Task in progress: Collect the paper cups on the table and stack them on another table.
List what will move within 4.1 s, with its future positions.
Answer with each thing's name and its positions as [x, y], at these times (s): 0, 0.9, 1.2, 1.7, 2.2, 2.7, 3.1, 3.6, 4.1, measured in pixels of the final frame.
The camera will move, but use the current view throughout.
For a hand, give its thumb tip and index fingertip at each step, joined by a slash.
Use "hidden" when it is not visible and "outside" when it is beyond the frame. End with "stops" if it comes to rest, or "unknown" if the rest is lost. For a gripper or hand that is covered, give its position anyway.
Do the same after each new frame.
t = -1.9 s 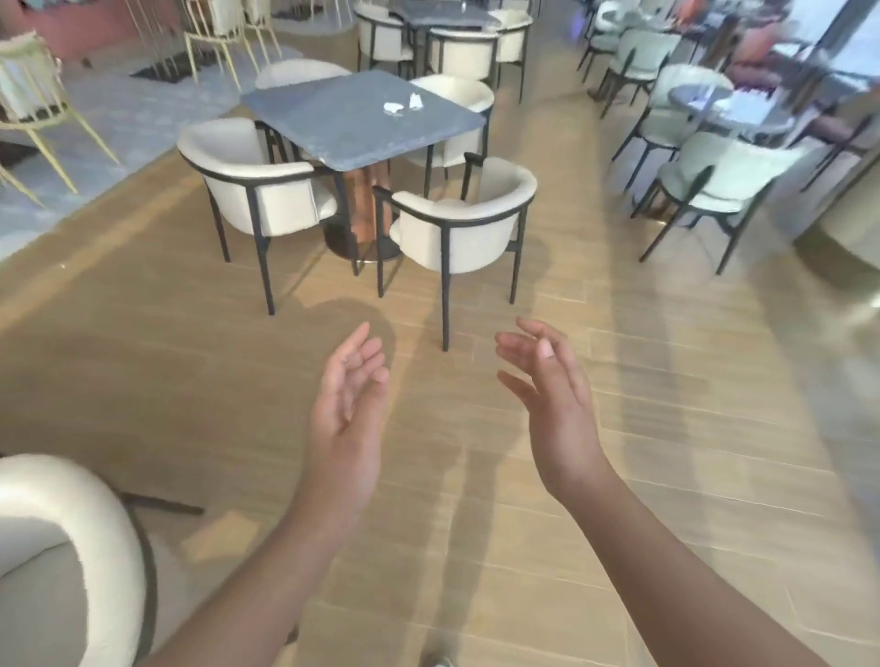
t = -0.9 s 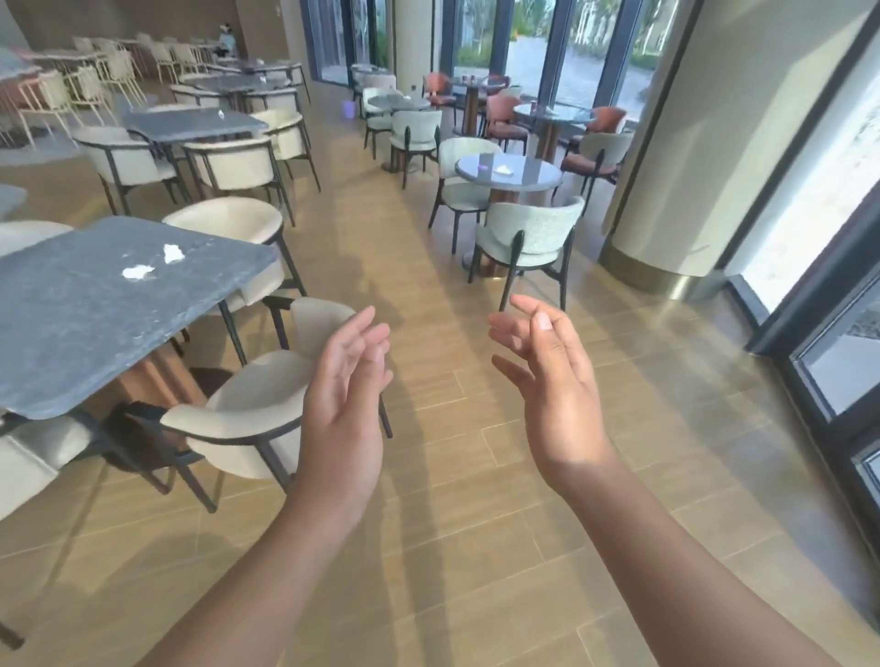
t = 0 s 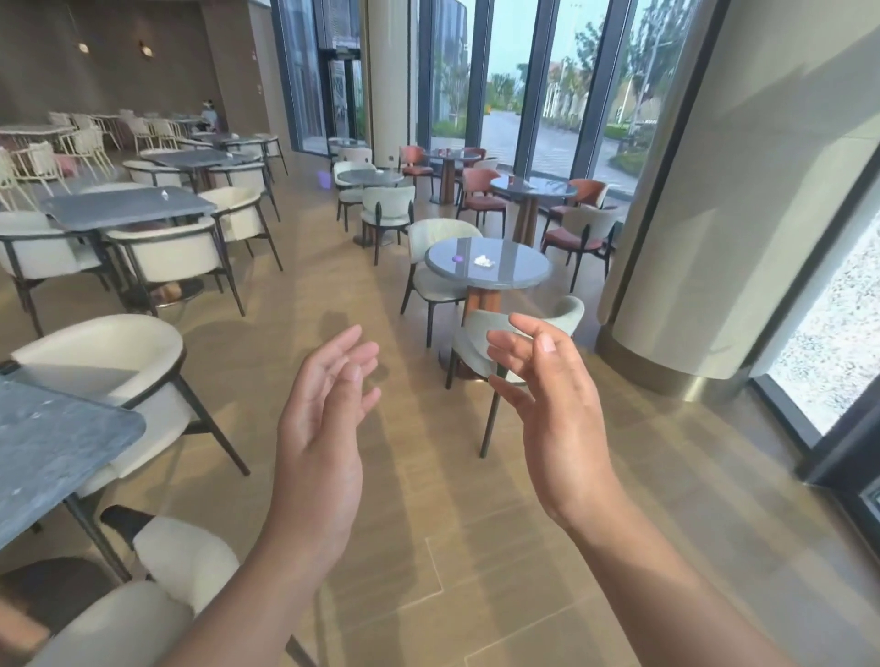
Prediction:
left hand: [345, 365]/[361, 328] [364, 205]/[369, 200] [369, 181]/[373, 178] [345, 168]/[349, 165] [339, 158]/[343, 157] [359, 150]/[362, 150] [370, 149]/[374, 148] [379, 143]/[383, 143] [407, 140]/[410, 141]
right hand: [541, 340]/[506, 319] [420, 208]/[418, 207] [415, 181]/[413, 180] [384, 170]/[382, 170] [369, 155]/[370, 159] [385, 151]/[384, 153] [395, 150]/[394, 151] [400, 143]/[399, 144] [426, 141]/[425, 142]

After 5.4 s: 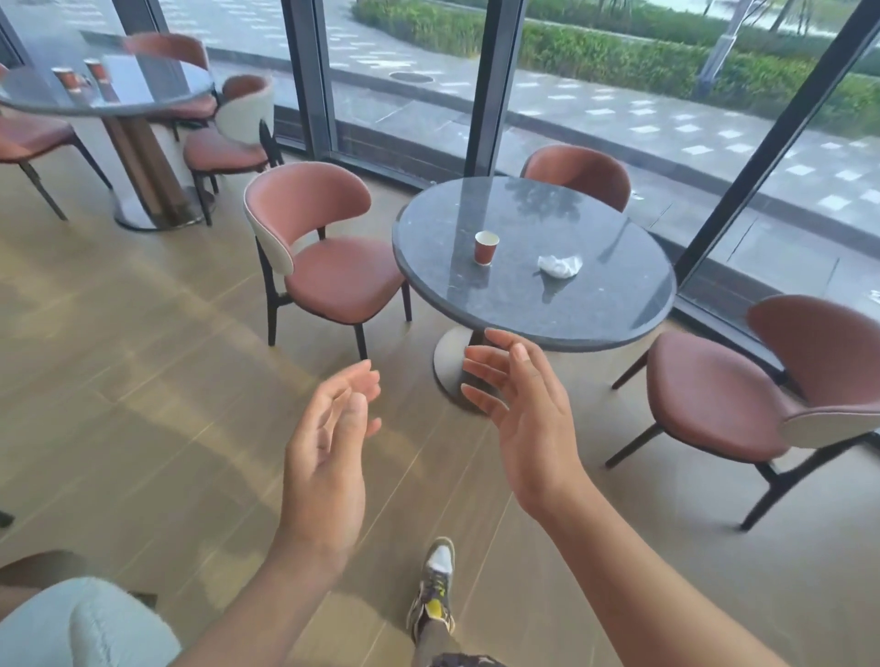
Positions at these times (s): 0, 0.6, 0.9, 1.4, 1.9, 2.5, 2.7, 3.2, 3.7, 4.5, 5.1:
red paper cup: [485, 248] [485, 248] [485, 248] [485, 248] [491, 244] [566, 220] [609, 245] [777, 427] outside hidden hidden
left hand: [356, 393]/[372, 369] [405, 183]/[413, 179] [408, 173]/[414, 169] [434, 183]/[437, 184] [452, 198]/[454, 201] [523, 194]/[533, 194] [569, 217]/[580, 214] [728, 332]/[757, 341] outside outside unknown
right hand: [512, 350]/[484, 337] [477, 190]/[473, 190] [463, 186]/[475, 190] [468, 232]/[503, 236] [479, 246]/[500, 247] [553, 216]/[577, 220] [598, 239]/[628, 247] [770, 405]/[819, 442] outside unknown

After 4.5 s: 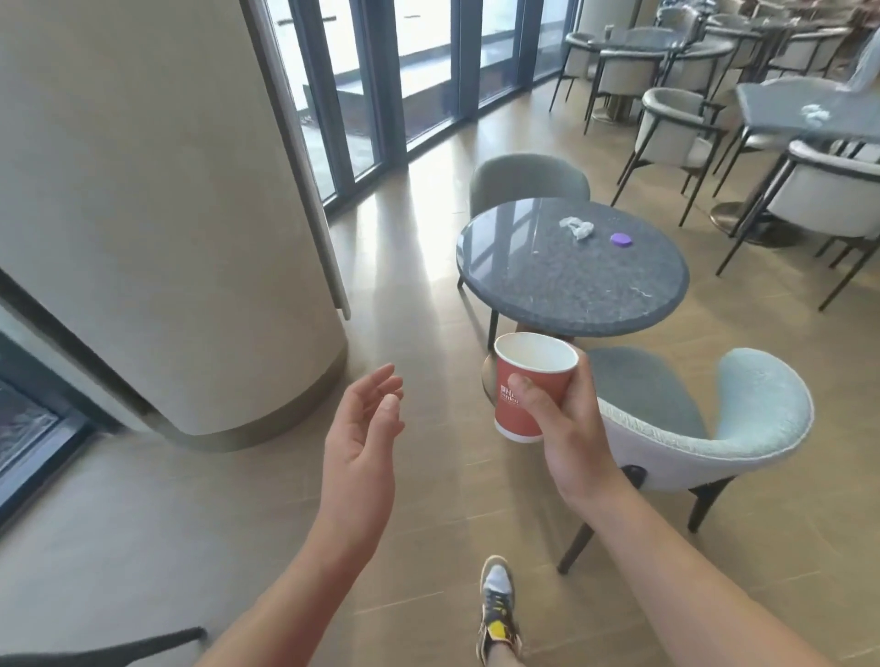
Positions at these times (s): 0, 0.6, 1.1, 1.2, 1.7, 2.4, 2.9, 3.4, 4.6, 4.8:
red paper cup: [532, 385] [500, 180] [441, 124] [438, 115] [443, 85] [453, 51] [469, 31] [507, 15] [547, 7] [557, 4]
left hand: [388, 399]/[394, 367] [418, 185]/[418, 179] [381, 117]/[385, 112] [380, 107]/[384, 103] [402, 80]/[406, 78] [420, 48]/[423, 47] [443, 26]/[447, 25] [484, 10]/[487, 10] [530, 1]/[533, 1] outside
right hand: [509, 382]/[532, 350] [488, 173]/[502, 171] [431, 121]/[444, 119] [428, 109]/[444, 112] [435, 80]/[448, 84] [447, 46]/[458, 51] [464, 28]/[475, 30] [503, 10]/[512, 13] [545, 4]/[550, 6] [554, 1]/[559, 3]

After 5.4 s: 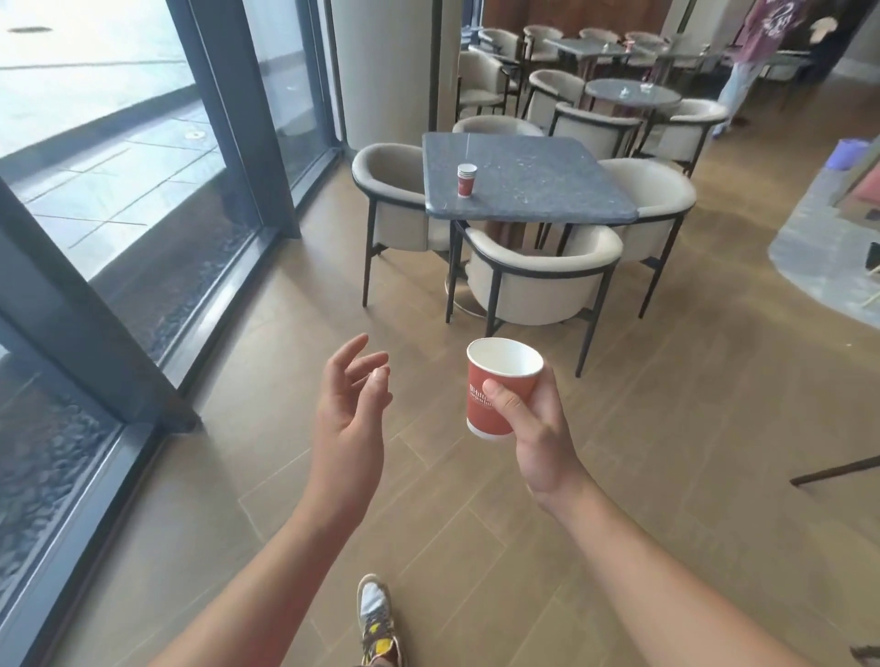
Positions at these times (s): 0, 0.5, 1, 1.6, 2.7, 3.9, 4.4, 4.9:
red paper cup: [502, 388] [448, 237] [458, 176] [465, 151] [468, 188] [467, 188] [467, 188] hidden
left hand: [379, 369]/[373, 336] [357, 196]/[363, 185] [402, 139]/[404, 135] [423, 110]/[425, 105] [437, 123]/[439, 127] [492, 114]/[501, 114] [561, 153]/[577, 156] [660, 261]/[677, 273]
right hand: [487, 387]/[500, 355] [427, 216]/[444, 205] [444, 163]/[458, 149] [451, 134]/[470, 127] [456, 172]/[476, 172] [529, 119]/[535, 128] [592, 176]/[602, 184] [660, 323]/[678, 340]

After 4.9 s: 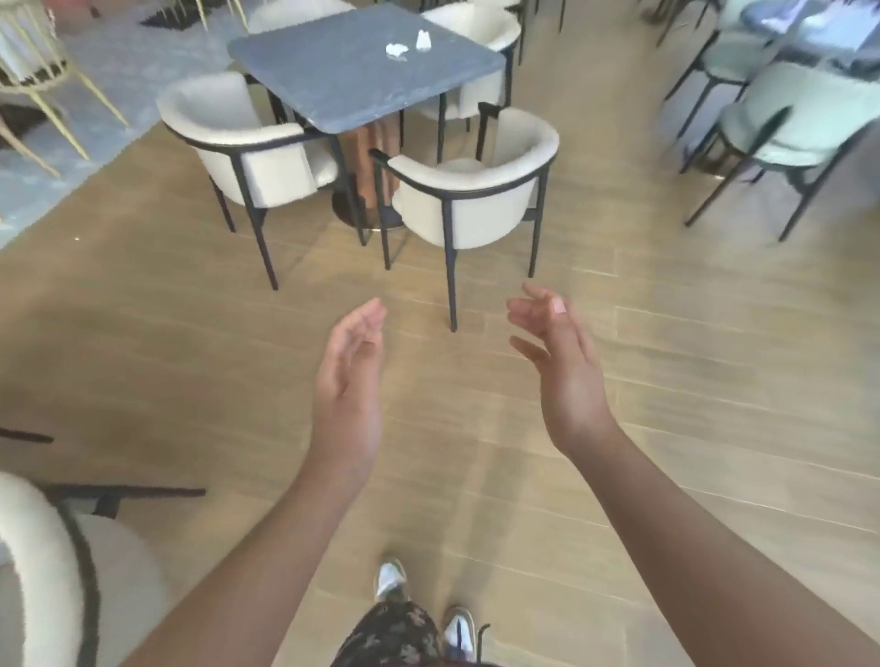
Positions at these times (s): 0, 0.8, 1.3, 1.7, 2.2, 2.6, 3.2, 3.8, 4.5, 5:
left hand: [372, 327]/[382, 305] [616, 51]/[626, 46] outside outside outside outside outside outside outside outside
right hand: [554, 300]/[520, 293] [745, 61]/[716, 69] outside/[773, 11] outside outside outside outside outside outside outside

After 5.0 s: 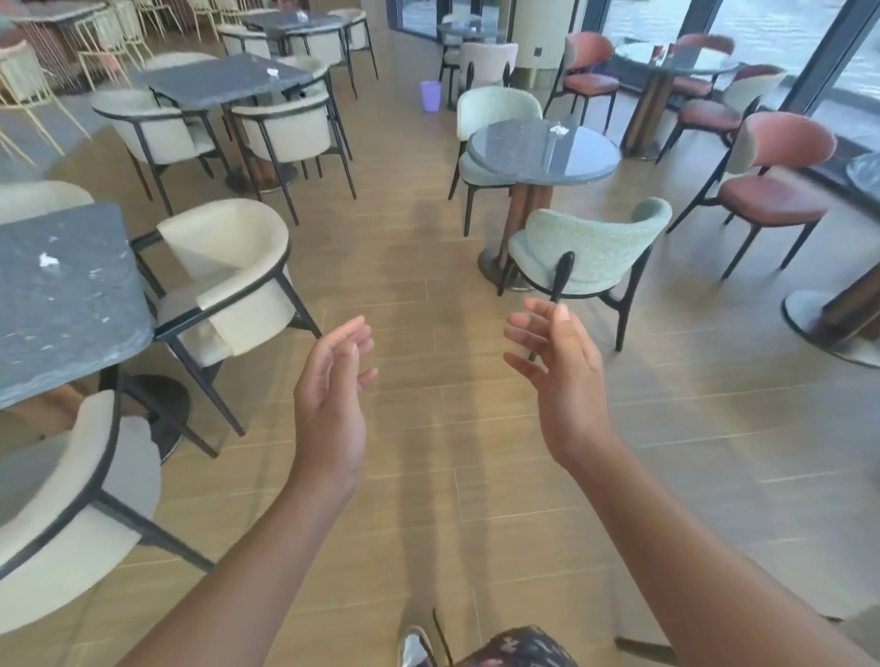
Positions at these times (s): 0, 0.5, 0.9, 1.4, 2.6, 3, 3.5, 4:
left hand: [345, 340]/[366, 318] [380, 165]/[391, 156] [384, 99]/[391, 91] [361, 61]/[367, 56] outside outside outside outside
right hand: [556, 308]/[520, 305] [498, 152]/[479, 160] [475, 84]/[460, 91] [431, 50]/[422, 58] outside/[433, 3] outside outside outside

